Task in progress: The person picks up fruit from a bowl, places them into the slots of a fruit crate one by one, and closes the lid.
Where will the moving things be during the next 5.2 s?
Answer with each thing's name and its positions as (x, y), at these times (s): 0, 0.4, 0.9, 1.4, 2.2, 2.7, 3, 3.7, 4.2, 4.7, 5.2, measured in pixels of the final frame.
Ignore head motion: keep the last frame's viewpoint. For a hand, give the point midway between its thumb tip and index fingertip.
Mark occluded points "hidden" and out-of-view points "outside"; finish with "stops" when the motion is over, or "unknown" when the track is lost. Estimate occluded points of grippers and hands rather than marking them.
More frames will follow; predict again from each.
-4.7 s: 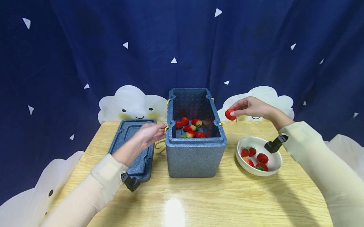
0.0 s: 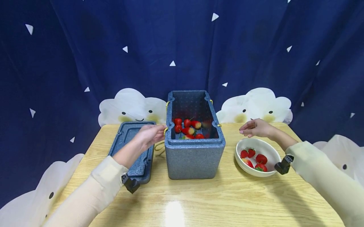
long red and yellow strawberry: (247, 163) (247, 163) (247, 163) (252, 165) (250, 155) (249, 153) (249, 152) (241, 147) (235, 137) (233, 126) (229, 116)
right hand: (241, 132) (243, 148) (247, 162) (248, 163) (247, 151) (246, 148) (245, 147) (238, 141) (234, 132) (232, 122) (229, 112)

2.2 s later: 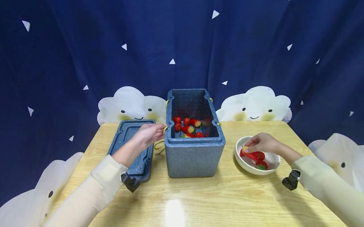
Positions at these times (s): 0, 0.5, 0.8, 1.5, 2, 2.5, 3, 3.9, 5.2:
long red and yellow strawberry: (250, 154) (248, 151) (248, 151) (240, 145) (235, 135) (232, 124) (229, 115) (215, 99) (195, 88)
right hand: (246, 150) (245, 147) (244, 145) (238, 140) (234, 131) (232, 120) (229, 111) (216, 94) (197, 82)

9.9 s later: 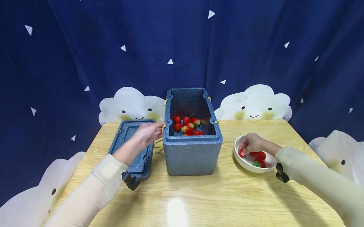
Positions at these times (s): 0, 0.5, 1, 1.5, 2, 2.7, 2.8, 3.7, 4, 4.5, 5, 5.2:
small red strawberry: (242, 153) (242, 153) (242, 152) (243, 152) (243, 149) (242, 139) (241, 138) (234, 124) (231, 120) (228, 111) (216, 103) (212, 99)
right hand: (242, 154) (242, 153) (243, 152) (243, 152) (245, 149) (245, 140) (244, 138) (237, 124) (235, 119) (230, 110) (219, 101) (215, 97)

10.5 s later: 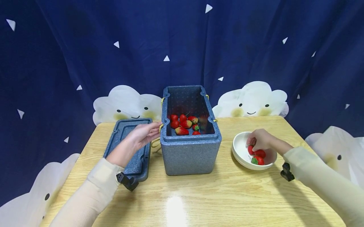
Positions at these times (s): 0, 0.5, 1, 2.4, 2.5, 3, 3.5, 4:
small red strawberry with green leaves: (251, 149) (248, 150) (247, 151) (240, 126) (239, 125) (235, 117) (227, 107) (216, 102)
right hand: (252, 148) (248, 150) (247, 149) (242, 125) (241, 123) (237, 115) (230, 105) (217, 100)

